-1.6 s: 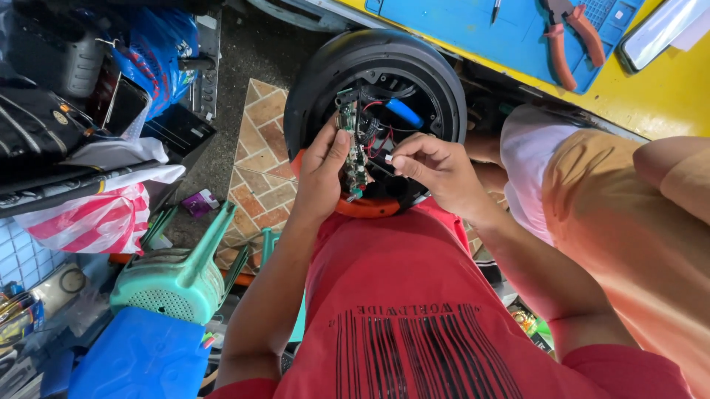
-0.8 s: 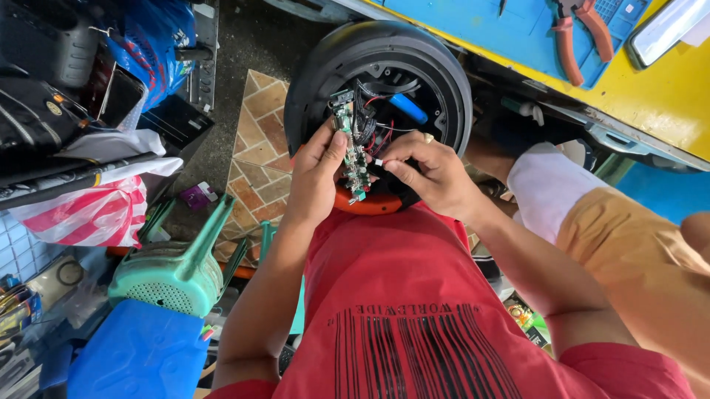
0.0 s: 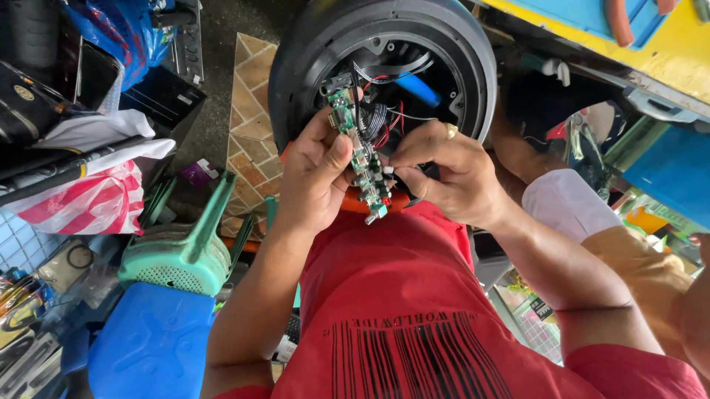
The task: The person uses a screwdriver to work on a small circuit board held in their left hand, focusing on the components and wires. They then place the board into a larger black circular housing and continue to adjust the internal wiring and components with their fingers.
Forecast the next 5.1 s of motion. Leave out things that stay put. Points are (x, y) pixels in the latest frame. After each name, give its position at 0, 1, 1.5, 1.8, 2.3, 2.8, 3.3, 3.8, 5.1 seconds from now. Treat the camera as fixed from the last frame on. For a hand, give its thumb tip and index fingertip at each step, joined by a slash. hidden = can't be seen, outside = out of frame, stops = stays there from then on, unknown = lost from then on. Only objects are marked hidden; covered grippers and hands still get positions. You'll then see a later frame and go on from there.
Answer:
bunch of wires with white connectors: (389, 164) (398, 165) (397, 165) (404, 161) (411, 160) (419, 160) (414, 146) (394, 147) (387, 152)
left hand: (351, 134)/(355, 99) (345, 149)/(356, 119) (362, 156)/(363, 119) (364, 152)/(367, 118) (361, 154)/(366, 125) (358, 145)/(371, 118) (345, 157)/(360, 122) (349, 158)/(364, 122) (349, 148)/(359, 126)
right hand: (392, 172)/(391, 165) (389, 166)/(386, 156) (382, 161)/(379, 165) (378, 155)/(379, 153) (379, 160)/(378, 158) (388, 159)/(389, 157) (418, 152)/(422, 150) (393, 153)/(395, 148) (381, 150)/(378, 147)

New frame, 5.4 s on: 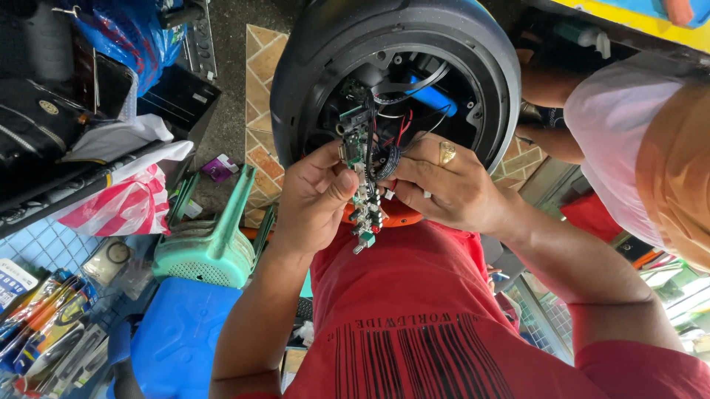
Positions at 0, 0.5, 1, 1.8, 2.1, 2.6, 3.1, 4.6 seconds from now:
bunch of wires with white connectors: (397, 183) (403, 177) (425, 162) (409, 173) (412, 171) (413, 172) (414, 175) (421, 175)
left hand: (356, 172)/(365, 144) (361, 168)/(372, 135) (347, 161)/(367, 138) (351, 159)/(371, 130) (348, 157)/(368, 131) (353, 165)/(369, 142) (355, 160)/(372, 142) (342, 168)/(362, 133)
right hand: (388, 179)/(385, 174) (392, 172)/(394, 171) (414, 158)/(412, 151) (385, 168)/(389, 160) (386, 162)/(389, 158) (382, 166)/(395, 163) (383, 170)/(395, 169) (400, 175)/(404, 173)

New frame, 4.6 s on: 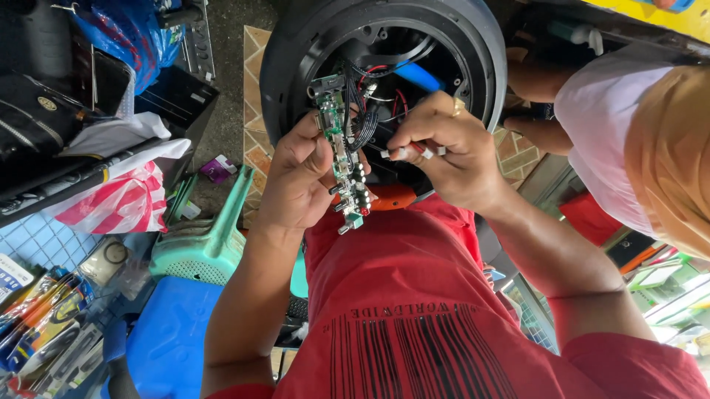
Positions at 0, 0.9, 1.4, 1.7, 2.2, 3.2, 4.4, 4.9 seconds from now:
green circuit board: (342, 153) (355, 159) (358, 162) (350, 165) (331, 154) (341, 152) (345, 151) (325, 140)
bunch of wires with white connectors: (408, 150) (408, 149) (412, 147) (399, 147) (389, 135) (399, 140) (404, 131) (411, 134)
left hand: (329, 142)/(350, 110) (363, 166)/(363, 118) (359, 168)/(369, 134) (352, 153)/(365, 128) (334, 125)/(353, 133) (347, 136)/(362, 120) (350, 140)/(365, 123) (325, 126)/(340, 113)
right hand: (387, 150)/(391, 148) (377, 149)/(393, 145) (386, 141)/(390, 147) (382, 139)/(383, 152) (366, 127)/(373, 125) (366, 137)/(363, 135) (371, 134)/(368, 146) (400, 138)/(396, 138)

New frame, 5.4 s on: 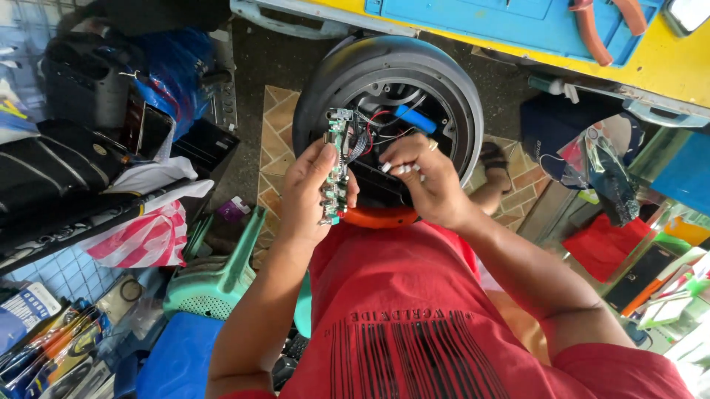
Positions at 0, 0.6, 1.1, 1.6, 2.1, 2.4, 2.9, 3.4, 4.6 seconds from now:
green circuit board: (335, 166) (352, 175) (356, 170) (356, 176) (359, 181) (359, 182) (352, 179) (344, 170) (320, 177)
left hand: (332, 151)/(347, 148) (347, 162)/(355, 143) (355, 160)/(361, 140) (348, 166)/(353, 149) (352, 164)/(365, 154) (350, 163)/(365, 158) (346, 157)/(358, 157) (327, 146)/(343, 135) (308, 143)/(306, 134)
right hand: (390, 168)/(386, 164) (374, 162)/(385, 154) (374, 156)/(380, 149) (360, 167)/(377, 161) (364, 164)/(369, 150) (367, 160)/(371, 150) (373, 162)/(375, 155) (386, 154)/(380, 143) (403, 167)/(399, 167)

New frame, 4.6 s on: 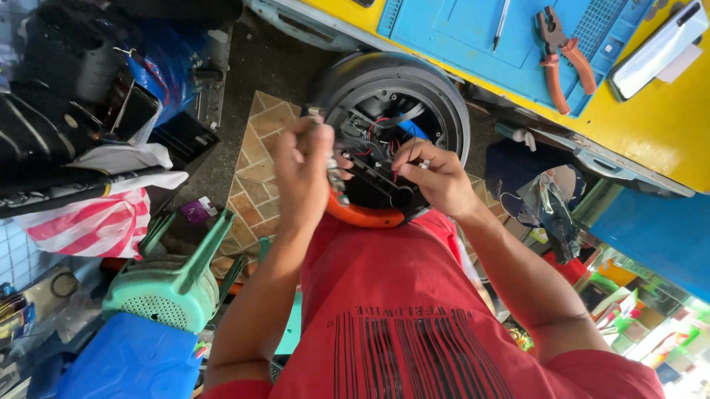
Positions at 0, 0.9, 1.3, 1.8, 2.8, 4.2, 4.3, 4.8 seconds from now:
green circuit board: (330, 161) (298, 151) (289, 141) (285, 131) stops
bunch of wires with white connectors: (408, 165) (419, 137) (370, 113) (379, 105) (377, 104) (352, 140) (348, 149) (357, 162)
left hand: (323, 128)/(318, 123) (284, 120)/(296, 118) (274, 111)/(291, 111) (279, 108)/(281, 103) (380, 115)/(371, 141) (314, 161)/(307, 152) (319, 165)/(315, 157) (371, 181)/(355, 173)
right hand: (401, 167)/(397, 167) (432, 133)/(429, 128) (363, 94)/(360, 97) (376, 83)/(382, 89) (382, 83)/(386, 85) (369, 147)/(371, 145) (367, 149)/(368, 147) (373, 155)/(369, 152)

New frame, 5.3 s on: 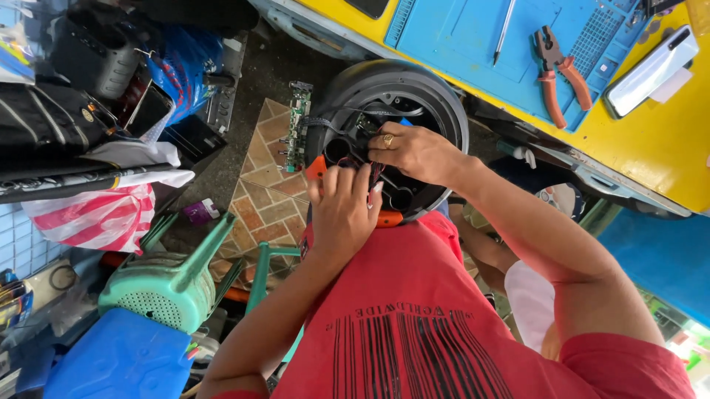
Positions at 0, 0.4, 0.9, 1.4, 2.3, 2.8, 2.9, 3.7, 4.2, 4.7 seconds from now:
left hand: (382, 184)/(367, 166) (363, 191)/(365, 170) (373, 179)/(370, 163) (354, 185)/(354, 181) (369, 180)/(349, 172) (377, 189)/(354, 172) (360, 185)/(352, 177) (363, 182)/(354, 187) (356, 177)/(347, 175) (369, 178)/(349, 165)
right hand: (376, 156)/(369, 157) (381, 160)/(367, 158) (379, 164)/(370, 159) (374, 170)/(366, 159) (369, 174)/(358, 160) (371, 180)/(359, 161) (369, 181)/(359, 161) (368, 175)/(362, 174) (374, 168)/(356, 149) (385, 151)/(364, 151)

